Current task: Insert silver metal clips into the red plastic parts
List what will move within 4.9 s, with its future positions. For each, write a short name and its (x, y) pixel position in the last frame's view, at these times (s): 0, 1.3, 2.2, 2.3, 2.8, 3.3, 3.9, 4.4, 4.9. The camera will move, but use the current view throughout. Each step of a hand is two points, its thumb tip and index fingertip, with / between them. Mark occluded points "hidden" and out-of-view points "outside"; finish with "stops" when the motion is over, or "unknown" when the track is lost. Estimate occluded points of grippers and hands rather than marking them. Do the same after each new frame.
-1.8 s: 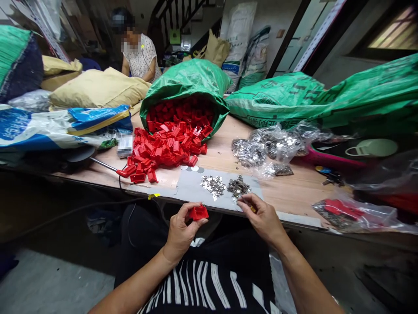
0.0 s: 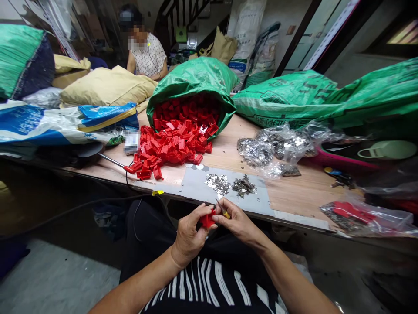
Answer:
red plastic part: (208, 221) (198, 211) (200, 206) (200, 206) (204, 209) (198, 197) stops
small yellow-handled screwdriver: (224, 211) hidden (215, 207) (215, 209) (217, 208) (213, 202) (212, 202) (209, 201) (207, 201)
silver metal clip: hidden (217, 192) (209, 207) (208, 209) hidden hidden hidden hidden hidden
left hand: (213, 223)/(213, 210) (204, 217)/(200, 204) (202, 207)/(199, 194) (202, 207)/(199, 193) (205, 210)/(204, 195) (203, 202)/(202, 189) (202, 200)/(207, 188) stops
right hand: (212, 215)/(218, 215) (219, 194)/(221, 196) (212, 209)/(209, 211) (211, 212)/(208, 213) (212, 218)/(211, 212) (215, 204)/(209, 199) (212, 202)/(206, 201) stops

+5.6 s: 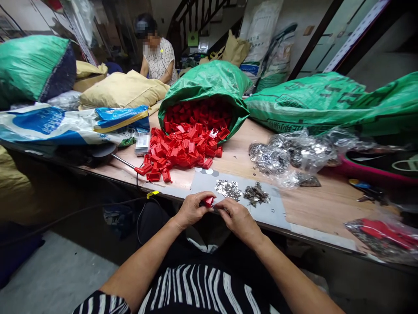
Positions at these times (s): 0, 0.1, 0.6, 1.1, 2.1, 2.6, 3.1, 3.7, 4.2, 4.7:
red plastic part: (208, 201) (208, 201) (208, 203) (212, 218) (205, 197) (205, 196) (206, 197) (205, 197) (205, 197) (209, 210)
small yellow-handled screwdriver: (216, 207) (217, 207) (224, 205) (229, 214) (218, 206) (217, 206) (217, 206) (215, 206) (214, 205) (223, 212)
left hand: (213, 209)/(217, 198) (213, 209)/(216, 197) (215, 210)/(210, 196) (222, 227)/(217, 212) (208, 205)/(213, 193) (208, 205)/(213, 194) (209, 204)/(212, 196) (209, 205)/(212, 196) (210, 204)/(211, 197) (207, 202)/(204, 207)
right hand: (220, 209)/(214, 208) (221, 207)/(216, 207) (223, 205)/(223, 206) (220, 217)/(227, 215) (218, 206)/(212, 204) (218, 206)/(212, 205) (218, 206)/(212, 205) (218, 205)/(214, 205) (216, 205)/(212, 205) (221, 216)/(215, 202)

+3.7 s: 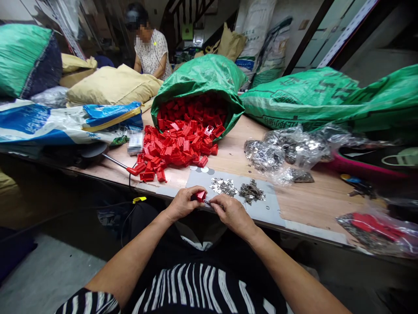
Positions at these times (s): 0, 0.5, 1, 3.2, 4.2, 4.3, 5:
red plastic part: (201, 196) (200, 196) (203, 209) hidden hidden hidden hidden
red plastic part: (161, 175) (161, 175) (161, 175) (161, 176) (199, 233) (201, 235) (201, 236)
small yellow-handled screwdriver: (210, 204) (209, 203) (218, 211) hidden hidden hidden hidden
left hand: (204, 204)/(207, 195) (205, 203)/(207, 195) (202, 202)/(199, 207) unknown
right hand: (213, 204)/(209, 204) (212, 203)/(207, 204) (216, 216)/(210, 201) (166, 181)/(164, 178) (242, 223)/(238, 218) (281, 214)/(276, 210) outside

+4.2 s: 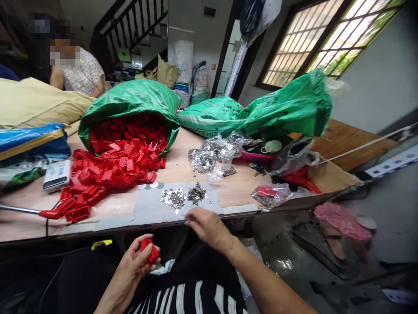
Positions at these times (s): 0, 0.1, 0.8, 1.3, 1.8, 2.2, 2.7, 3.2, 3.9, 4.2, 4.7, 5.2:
red plastic part: (150, 251) (152, 252) (154, 254) (157, 250) (152, 243) (146, 239) (148, 237) (151, 235) (147, 241) (147, 237) (151, 237) (155, 237)
small yellow-handled screwdriver: hidden hidden hidden hidden hidden hidden (185, 204) (189, 206) (172, 229) (170, 228) (170, 238) (189, 213)
silver metal clip: hidden hidden hidden hidden hidden hidden (175, 209) (176, 209) (162, 229) (163, 232) hidden hidden
left hand: (156, 245)/(152, 235) (158, 247)/(153, 236) (160, 248)/(155, 238) (164, 250)/(156, 238) (162, 245)/(151, 232) (158, 243)/(148, 229) (148, 232)/(151, 219) (153, 239)/(156, 223) (155, 234)/(159, 228) (151, 230)/(155, 218) (157, 231)/(160, 217) (158, 234)/(160, 219)
right hand: (189, 223)/(186, 220) (215, 203)/(211, 201) (289, 188)/(286, 189) (229, 190)/(228, 192) (181, 205)/(179, 205) (179, 204)/(179, 205) (178, 205)/(178, 206) (181, 206)/(182, 208) (164, 232)/(164, 235) (166, 232)/(165, 234) (167, 239)/(162, 244) (182, 216)/(182, 216)

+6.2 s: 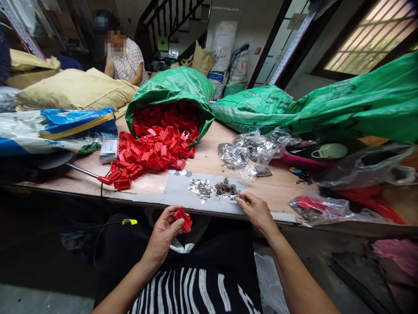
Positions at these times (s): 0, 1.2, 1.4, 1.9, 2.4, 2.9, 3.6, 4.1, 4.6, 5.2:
red plastic part: (183, 220) (184, 215) (184, 214) (184, 215) (184, 217) (187, 218) (178, 199) stops
small yellow-handled screwdriver: (246, 200) (239, 198) (220, 201) (198, 210) (197, 212) (203, 212) (192, 204) (189, 204) stops
silver metal clip: hidden (229, 195) (209, 204) (192, 213) (190, 211) hidden hidden hidden hidden hidden
left hand: (183, 218)/(181, 208) (191, 221)/(184, 209) (190, 219)/(184, 206) (189, 220)/(186, 206) (189, 222)/(186, 207) (191, 222)/(189, 209) (181, 204)/(184, 192) (182, 204)/(184, 194) (182, 204)/(184, 196) (181, 206)/(184, 198)
right hand: (237, 197)/(236, 199) (230, 196)/(230, 195) (213, 203)/(213, 204) (196, 212)/(193, 214) (195, 213)/(191, 214) (191, 214)/(198, 214) (191, 203)/(187, 203) (191, 204)/(186, 204) stops

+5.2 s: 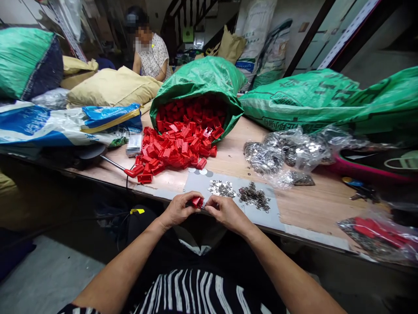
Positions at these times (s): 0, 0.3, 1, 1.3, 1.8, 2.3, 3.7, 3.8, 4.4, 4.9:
red plastic part: (197, 202) (198, 202) (193, 210) (196, 214) (200, 218) (197, 223) hidden hidden hidden hidden
red plastic part: (144, 179) (144, 179) (144, 179) (144, 179) (144, 179) (144, 179) (143, 177) (143, 177) (157, 185) (198, 216)
small yellow-handled screwdriver: (206, 208) (207, 209) (209, 213) hidden hidden hidden hidden hidden hidden (264, 215)
left hand: (199, 208)/(204, 200) (201, 208)/(205, 197) (190, 203)/(192, 205) (191, 205)/(198, 207) (194, 209)/(199, 210) (198, 214)/(195, 223) (152, 183)/(148, 170) (151, 182)/(149, 170) (156, 186)/(158, 182) (199, 210)/(200, 200)
right hand: (207, 207)/(206, 210) (207, 206)/(204, 210) (208, 217)/(202, 204) (205, 219)/(198, 207) (210, 212)/(202, 212) (202, 228)/(203, 217) (251, 207)/(250, 206) (251, 208)/(250, 206) (254, 213)/(252, 211) (255, 211)/(254, 212)

